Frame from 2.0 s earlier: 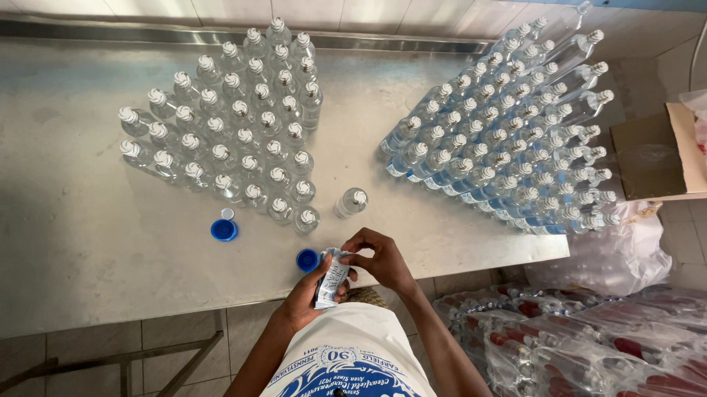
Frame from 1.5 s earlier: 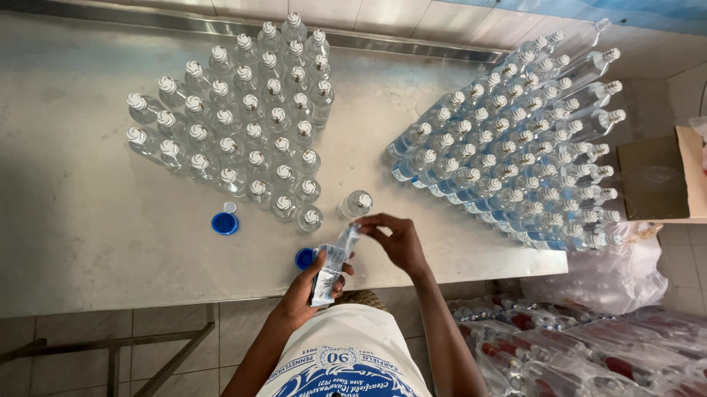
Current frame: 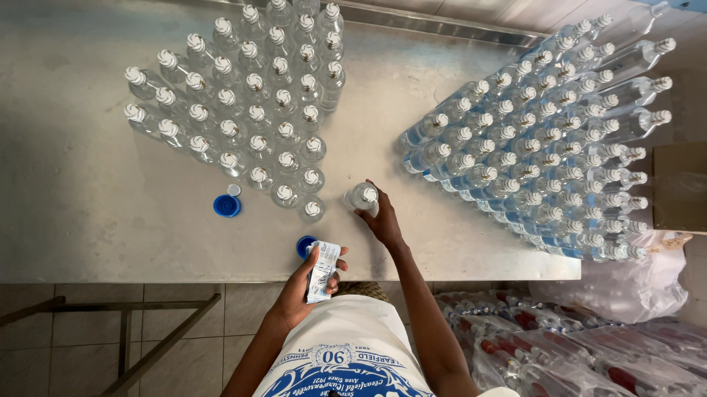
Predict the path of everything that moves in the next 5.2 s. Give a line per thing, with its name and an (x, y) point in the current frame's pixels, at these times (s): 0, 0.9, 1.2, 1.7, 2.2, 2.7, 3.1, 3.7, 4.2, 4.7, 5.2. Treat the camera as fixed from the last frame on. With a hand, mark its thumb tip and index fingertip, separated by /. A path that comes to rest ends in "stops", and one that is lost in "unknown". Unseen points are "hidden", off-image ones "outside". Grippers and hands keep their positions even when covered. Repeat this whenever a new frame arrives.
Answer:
stack of printed sleeve labels: (323, 271) (320, 269) (327, 265) (333, 256) (327, 258) (317, 266) (331, 269) (328, 280) (332, 284) (331, 274) (335, 254)
clear bottle with white cap: (361, 197) (362, 197) (369, 183) (400, 147) stops
clear bottle with white cap: (331, 85) (331, 85) (331, 85) (331, 85) (331, 85) (353, 144) (362, 205) stops
blue and white sleeve label: (355, 200) (354, 200) (359, 187) (394, 152) stops
blue and white sleeve label: hidden hidden hidden hidden hidden hidden hidden hidden hidden (347, 250) (365, 206)
left hand: (316, 248)/(346, 250) (313, 247)/(343, 248) (321, 241)/(350, 245) (326, 235)/(355, 235) (320, 236)/(349, 235) (308, 245)/(339, 242) (329, 246)/(357, 250) (328, 254)/(356, 265) (335, 261)/(357, 272) (332, 246)/(358, 250) (327, 234)/(352, 235)
right hand: (357, 212)/(368, 180) (351, 212)/(374, 176) (372, 194)/(374, 166) (410, 151)/(403, 135) (340, 120)/(353, 80) (341, 155)/(363, 133) (351, 215)/(371, 194) (344, 265)/(346, 246) (347, 271)/(348, 249) (364, 238)/(358, 226) (378, 203)/(374, 192)

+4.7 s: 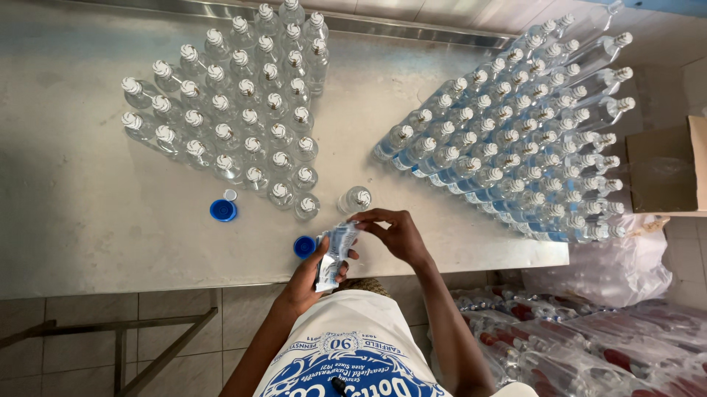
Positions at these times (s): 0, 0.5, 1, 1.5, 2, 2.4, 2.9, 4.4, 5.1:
stack of printed sleeve labels: (329, 265) (331, 247) (327, 249) (312, 260) (300, 263) (302, 262) (309, 253) (311, 256) (316, 257)
clear bottle with white cap: (355, 201) (355, 201) (355, 201) (354, 201) (352, 201) (353, 200) (357, 190) (390, 163) (390, 163)
clear bottle with white cap: (317, 66) (317, 66) (317, 66) (317, 66) (317, 66) (317, 66) (317, 66) (317, 66) (350, 174)
blue and white sleeve label: (344, 238) (358, 199) (354, 200) (349, 204) (346, 204) (345, 203) (349, 198) (382, 170) (382, 170)
left hand: (329, 237)/(354, 241) (323, 227)/(347, 229) (319, 229)/(343, 231) (300, 241)/(327, 240) (288, 245)/(316, 244) (290, 242)/(319, 241) (297, 233)/(325, 232) (298, 238)/(326, 234) (308, 238)/(337, 241)
right hand: (359, 228)/(353, 216) (370, 195)/(366, 185) (357, 215)/(369, 180) (347, 214)/(361, 181) (342, 214)/(358, 187) (346, 211)/(369, 178) (360, 198)/(365, 180) (339, 103)/(342, 78) (350, 174)/(358, 163)

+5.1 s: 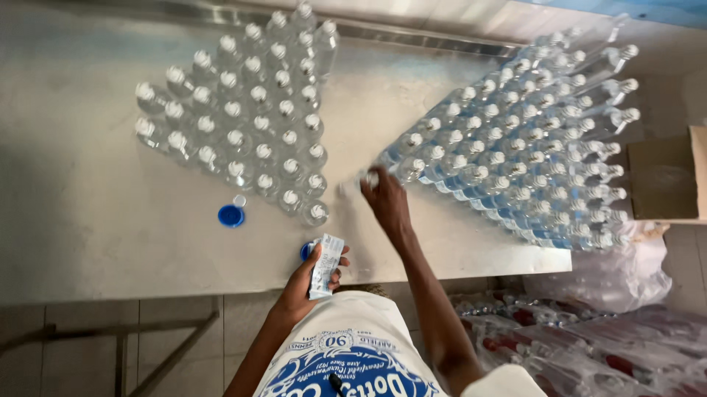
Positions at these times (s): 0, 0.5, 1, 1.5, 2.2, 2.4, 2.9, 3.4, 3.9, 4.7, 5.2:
stack of printed sleeve labels: (326, 266) (340, 269) (340, 270) (338, 271) (342, 260) (342, 259) (345, 268) (334, 281) (331, 274) (328, 275) (323, 276)
clear bottle with white cap: (407, 172) (407, 172) (407, 172) (401, 177) (378, 152) stops
clear bottle with white cap: (360, 183) (365, 225) stops
blue and white sleeve label: (390, 179) (390, 179) (390, 179) (393, 179) (371, 159) stops
blue and white sleeve label: hidden hidden hidden hidden hidden hidden hidden (350, 260) (368, 228) (365, 227) (358, 228)
left hand: (319, 247)/(347, 250) (337, 249)/(363, 256) (337, 250)/(362, 256) (332, 250)/(359, 255) (333, 241)/(361, 243) (335, 240)/(362, 242) (344, 246)/(369, 253) (333, 256)/(358, 264) (328, 253)/(353, 256) (325, 252)/(350, 257) (318, 253)/(344, 257)
right hand: (360, 184)/(368, 173) (361, 225)/(369, 215) (361, 231)/(369, 217) (401, 169)/(411, 160) (379, 149)/(386, 139) (381, 149)/(388, 139) (359, 253)/(359, 234) (367, 250)/(365, 236) (380, 222)/(377, 212) (364, 241)/(382, 211) (352, 238)/(374, 204)

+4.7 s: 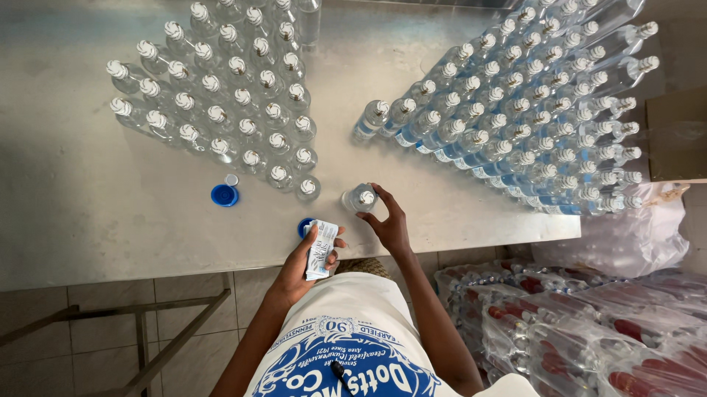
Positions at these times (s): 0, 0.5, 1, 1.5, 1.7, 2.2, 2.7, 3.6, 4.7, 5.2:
clear bottle with white cap: (370, 119) (370, 119) (370, 119) (370, 119) (370, 119) (370, 119) (370, 119) (370, 119) (370, 102) (371, 104)
clear bottle with white cap: (359, 198) (358, 199) (359, 199) (358, 199) (365, 181) (375, 142) stops
blue and white sleeve label: (365, 127) (365, 127) (365, 127) (365, 127) (365, 127) (365, 127) (365, 127) (365, 127) (364, 111) (365, 113)
blue and white sleeve label: (357, 200) (352, 201) (351, 202) (349, 201) (355, 189) (367, 150) stops
right hand: (356, 214)/(374, 182) (347, 211)/(367, 175) (346, 211)/(363, 174) (348, 209)/(367, 181) (360, 187)/(375, 160) (369, 147)/(385, 121) (371, 150)/(383, 122) (384, 151)/(392, 140) (375, 94)/(378, 84) (373, 102)/(377, 84)

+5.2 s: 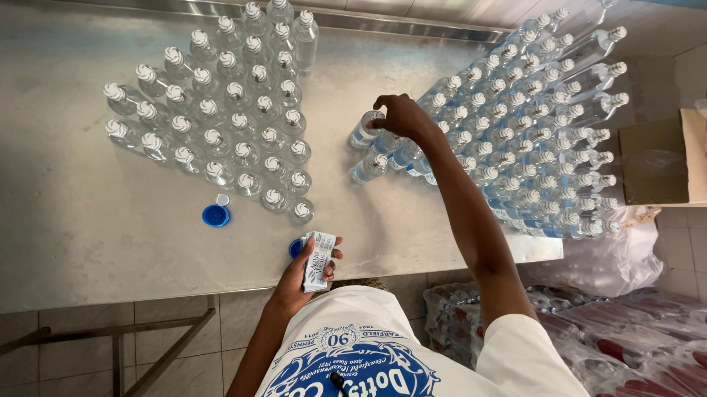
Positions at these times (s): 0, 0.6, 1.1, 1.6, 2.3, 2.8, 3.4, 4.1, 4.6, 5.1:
clear bottle with white cap: (305, 41) (305, 41) (305, 41) (305, 41) (305, 41) (305, 41) (305, 41) (305, 41) (319, 100) (335, 202)
left hand: (311, 239)/(339, 240) (311, 238)/(340, 239) (313, 235)/(340, 238) (314, 234)/(341, 237) (311, 234)/(340, 237) (313, 236)/(341, 239) (320, 236)/(346, 241) (314, 245)/(341, 242) (308, 248)/(339, 245) (318, 250)/(349, 253)
right hand: (368, 129)/(372, 111) (374, 169)/(377, 155) (378, 163)/(380, 148) (379, 133)/(386, 117) (370, 130)/(371, 121) (368, 132)/(369, 124) (377, 162)/(381, 141) (317, 57)/(323, 28) (317, 98)/(325, 87) (332, 208)/(339, 197)

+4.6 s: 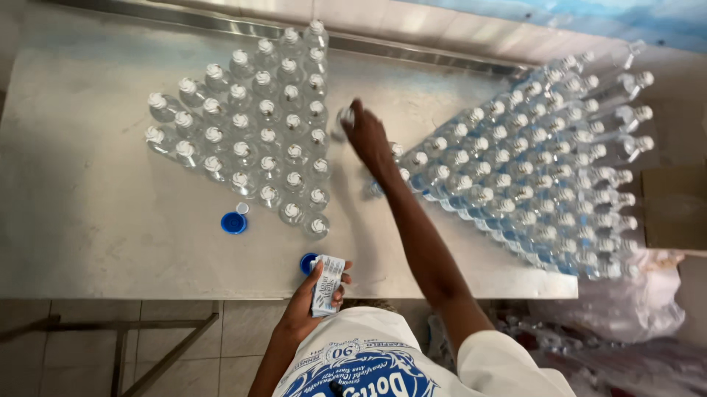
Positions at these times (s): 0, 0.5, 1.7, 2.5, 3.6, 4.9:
stack of printed sleeve labels: (327, 285) (334, 290) (336, 302) (325, 292) (317, 294) (317, 289)
clear bottle with white cap: (344, 122) (351, 222) (349, 223) (349, 223) (350, 222) (373, 210)
blue and white sleeve label: hidden hidden hidden (350, 223) (346, 224) (365, 214)
left hand: (320, 265)/(350, 265) (330, 267)/(360, 273) (339, 278)/(356, 283) (321, 267)/(349, 270) (310, 269)/(341, 272) (311, 265)/(340, 267)
right hand: (342, 120)/(351, 111) (347, 227)/(355, 217) (349, 283)/(347, 263) (362, 227)/(359, 212) (339, 235)/(359, 201) (372, 218)/(380, 193)

